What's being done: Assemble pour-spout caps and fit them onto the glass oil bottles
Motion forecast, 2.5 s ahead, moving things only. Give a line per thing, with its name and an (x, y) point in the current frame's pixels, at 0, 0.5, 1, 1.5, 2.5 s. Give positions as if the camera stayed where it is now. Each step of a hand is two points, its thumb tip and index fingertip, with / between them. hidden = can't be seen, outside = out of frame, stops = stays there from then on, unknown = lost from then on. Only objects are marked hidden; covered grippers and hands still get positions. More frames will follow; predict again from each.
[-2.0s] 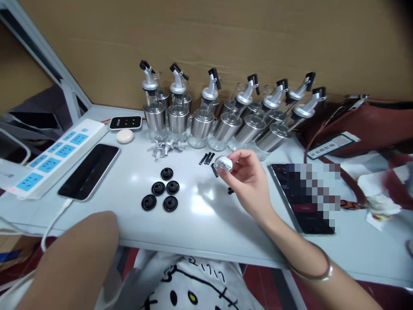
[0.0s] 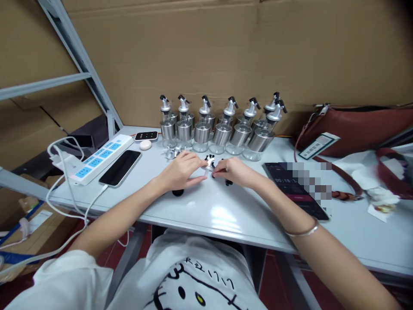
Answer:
small black plug: (214, 175) (215, 167) (222, 162) (221, 161) hidden
left hand: (206, 176)/(207, 166) (208, 178)/(211, 169) (211, 182)/(213, 172) (210, 181)/(214, 171) (174, 168)/(179, 166)
right hand: (214, 176)/(212, 180) (215, 169)/(216, 175) (223, 156)/(225, 162) (222, 154)/(215, 160) (219, 152)/(211, 160)

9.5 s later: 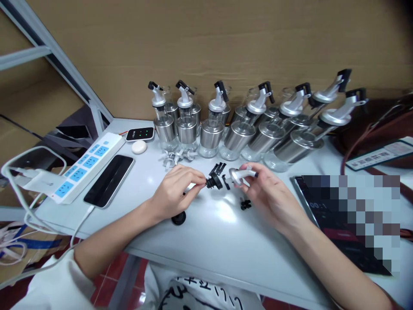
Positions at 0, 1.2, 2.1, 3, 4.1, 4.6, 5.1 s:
silver pour spout: (239, 176) (225, 190) (220, 185) (214, 186) (214, 198) stops
black ribbed stopper: (214, 180) (216, 199) (207, 187) (216, 196) (214, 207) stops
left hand: (202, 184)/(204, 188) (207, 203)/(227, 184) (202, 190)/(217, 180) (212, 202)/(209, 196) (208, 215)/(201, 211) stops
right hand: (256, 171)/(242, 168) (240, 181)/(225, 182) (231, 186)/(219, 181) (220, 204)/(218, 187) (219, 215)/(211, 201) (220, 215)/(214, 205) (221, 209)/(211, 202)

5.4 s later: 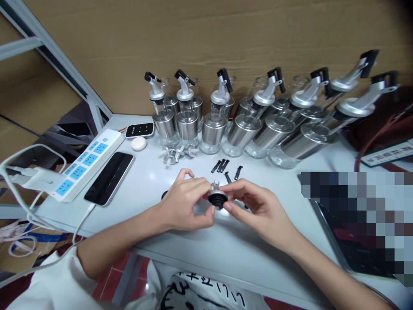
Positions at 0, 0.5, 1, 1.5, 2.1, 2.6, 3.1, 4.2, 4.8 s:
silver pour spout: (216, 189) (219, 179) (215, 181) (216, 179) (219, 186) (221, 187) (220, 188) (215, 195) (217, 209)
black ribbed stopper: (217, 200) (218, 201) (213, 196) (209, 192) (204, 188) (206, 189) (206, 191) hidden hidden
black spout lever: (228, 177) (228, 177) (228, 178) (226, 188) (229, 176) (227, 178) (228, 179) (225, 189) (227, 202)
left hand: (211, 206)/(208, 202) (221, 205)/(230, 188) (216, 199)/(222, 191) (210, 194)/(223, 191) (207, 195)/(220, 197) (209, 196)/(222, 199) (211, 198)/(224, 198) (214, 200)/(227, 185) (224, 220)/(228, 195)
right hand: (223, 202)/(219, 194) (228, 197)/(227, 197) (231, 186)/(227, 183) (229, 191)/(230, 193) (236, 183)/(241, 187) (231, 187)/(240, 191) (230, 187)/(239, 193) (225, 198)/(229, 193) (225, 209)/(224, 210)

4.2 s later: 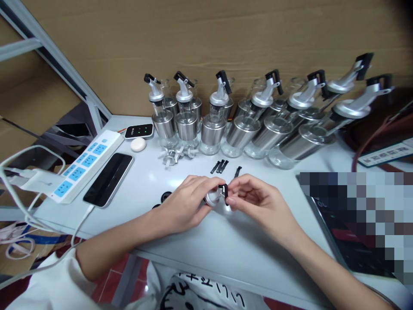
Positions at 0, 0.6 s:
silver pour spout: (214, 196) (217, 211)
black spout lever: (225, 190) (226, 203)
left hand: (214, 201)/(226, 186) (224, 221)/(227, 196)
right hand: (225, 200)/(228, 194) (225, 210)/(223, 211)

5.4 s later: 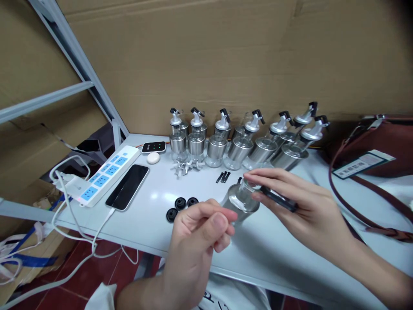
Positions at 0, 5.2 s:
silver pour spout: (253, 185) (270, 125)
black spout lever: (279, 199) (275, 117)
steel-sleeved glass oil bottle: (240, 203) (257, 144)
left hand: (230, 211)/(234, 220) (239, 202)/(215, 205)
right hand: (252, 195)/(241, 179) (188, 183)/(187, 174)

